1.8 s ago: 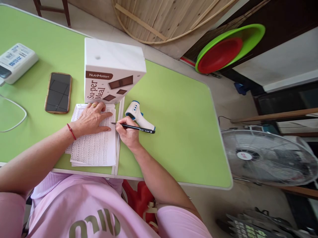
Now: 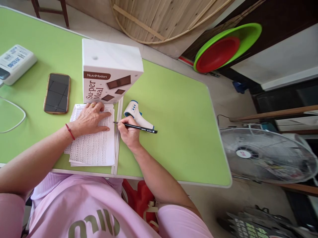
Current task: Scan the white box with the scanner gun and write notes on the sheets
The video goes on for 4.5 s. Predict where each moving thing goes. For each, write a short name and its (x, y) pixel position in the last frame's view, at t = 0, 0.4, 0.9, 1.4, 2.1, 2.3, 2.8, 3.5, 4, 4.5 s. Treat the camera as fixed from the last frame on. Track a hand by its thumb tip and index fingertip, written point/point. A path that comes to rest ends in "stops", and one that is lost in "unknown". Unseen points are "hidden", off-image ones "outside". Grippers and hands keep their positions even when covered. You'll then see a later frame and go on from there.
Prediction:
white Super Meal box: (110, 71) (110, 71) (110, 71) (109, 73) (108, 75) (115, 89) stops
white and blue scanner gun: (137, 116) (137, 116) (137, 116) (137, 116) (139, 107) (155, 111) (123, 127) stops
black pen: (135, 127) (133, 127) (136, 133) (105, 147) (109, 143) stops
left hand: (108, 128)/(109, 115) (108, 128)/(109, 115) (109, 126)/(109, 114) (99, 101)/(82, 73) (98, 97)/(91, 86) (103, 104)/(95, 93) (104, 104)/(96, 92) (104, 107)/(96, 91) (103, 107)/(96, 91) (104, 110)/(96, 93)
right hand: (119, 122)/(120, 126) (117, 122)/(119, 126) (121, 122)/(119, 121) (105, 136)/(94, 136) (133, 115)/(138, 107) (146, 116)/(144, 111) (117, 132)/(115, 127) (115, 133)/(111, 132) stops

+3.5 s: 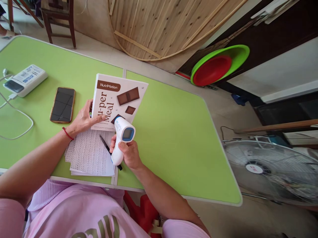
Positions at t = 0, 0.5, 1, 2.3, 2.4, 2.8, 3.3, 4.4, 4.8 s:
white Super Meal box: (117, 102) (117, 101) (118, 101) (111, 88) (111, 86) stops
white and blue scanner gun: (122, 138) (121, 137) (121, 137) (132, 120) (131, 120) (131, 122) (134, 124) stops
black pen: (110, 151) (110, 151) (110, 151) (110, 151) (110, 151) (110, 151) (121, 150) (131, 138) (129, 138)
left hand: (106, 117)/(99, 103) (106, 118)/(99, 103) (106, 120)/(99, 104) (96, 106)/(91, 91) (95, 104)/(91, 92) (96, 109)/(92, 109) (103, 127)/(106, 123) (108, 133)/(109, 126) (108, 133)/(109, 126)
right hand: (116, 142)/(112, 140) (115, 142)/(111, 141) (115, 142)/(111, 139) (127, 126)/(134, 118) (129, 126)/(135, 119) (132, 129)/(133, 120) (119, 141)/(111, 138) (115, 132)/(117, 135) (114, 132)/(116, 136)

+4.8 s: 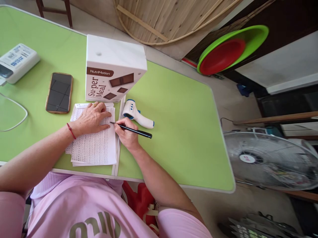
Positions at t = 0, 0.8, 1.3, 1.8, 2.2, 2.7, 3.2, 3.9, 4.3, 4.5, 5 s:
black pen: (131, 130) (132, 129) (133, 129) (133, 129) (133, 129) (135, 129) (134, 129) (136, 130) (125, 134) (117, 138) (103, 147)
left hand: (108, 124)/(109, 117) (108, 124)/(109, 117) (108, 124)/(109, 117) (108, 125)/(108, 117) (109, 124)/(109, 117) (108, 125)/(108, 116) (108, 125)/(108, 117) (108, 125)/(109, 116) (105, 115)/(107, 110) (96, 94)/(84, 88) (99, 98)/(86, 72)
right hand: (114, 123)/(116, 127) (115, 123)/(117, 126) (117, 123)/(118, 127) (117, 123)/(118, 127) (116, 124)/(118, 127) (118, 122)/(120, 127) (117, 123)/(119, 127) (119, 123)/(121, 127) (121, 123)/(119, 115) (114, 127)/(107, 121) (122, 126)/(112, 117)

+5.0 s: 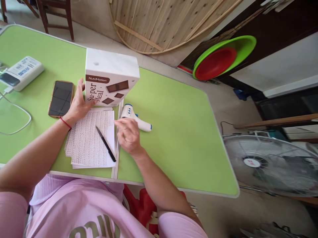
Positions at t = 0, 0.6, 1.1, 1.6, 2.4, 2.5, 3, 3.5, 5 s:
white Super Meal box: (110, 77) (102, 66) (118, 90) (118, 90) (119, 90) (119, 91) (118, 90) (118, 89) (109, 77)
white and blue scanner gun: (135, 118) (139, 113) (130, 125) (122, 127) (122, 128) (122, 127) (123, 127) (124, 126) (129, 115)
left hand: (99, 103)/(87, 79) (96, 101)/(89, 86) (105, 108)/(98, 99) (106, 108)/(97, 100) (106, 109)/(97, 99) (105, 109)/(97, 100) (106, 110)/(99, 96) (106, 109)/(96, 98) (91, 99)/(83, 87)
right hand: (121, 129)/(112, 121) (134, 122)/(139, 114) (125, 135)/(123, 133) (119, 135)/(113, 132) (119, 135)/(112, 130) (120, 135)/(112, 128) (119, 134)/(114, 133) (120, 133)/(116, 133) (127, 121)/(132, 117)

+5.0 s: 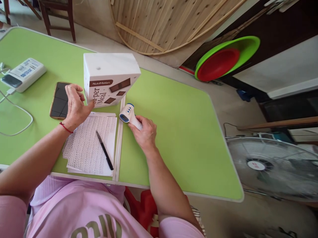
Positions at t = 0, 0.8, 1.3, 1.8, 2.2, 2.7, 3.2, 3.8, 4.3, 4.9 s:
black pen: (104, 150) (112, 149) (128, 131) (136, 136) (131, 134) (129, 135) (130, 135) stops
left hand: (92, 100)/(85, 88) (102, 121)/(105, 122) (102, 121)/(103, 119) (108, 128)/(110, 120) stops
right hand: (128, 122)/(133, 118) (111, 145)/(102, 135) (123, 133)/(124, 123) (119, 129)/(119, 128) (116, 130)/(116, 131) stops

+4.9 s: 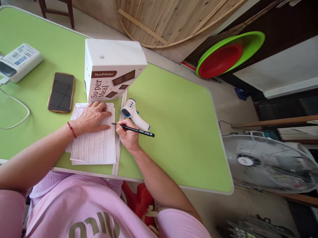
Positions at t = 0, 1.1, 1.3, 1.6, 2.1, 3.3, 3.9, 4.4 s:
white Super Meal box: (113, 70) (113, 70) (113, 70) (113, 70) (113, 70) (113, 70) (117, 80) (114, 80)
black pen: (133, 130) (135, 130) (134, 129) (133, 129) (136, 133) (107, 138) stops
left hand: (109, 126)/(109, 116) (109, 126)/(109, 115) (109, 126)/(109, 115) (108, 126)/(109, 115) (109, 126)/(110, 116) (103, 96)/(90, 67) (105, 97)/(100, 83) (101, 94)/(97, 82)
right hand: (117, 125)/(117, 127) (119, 124)/(119, 127) (118, 124)/(118, 127) (118, 124)/(118, 127) (123, 122)/(121, 119) (114, 129)/(104, 123) (117, 128)/(111, 127) (134, 117)/(141, 109)

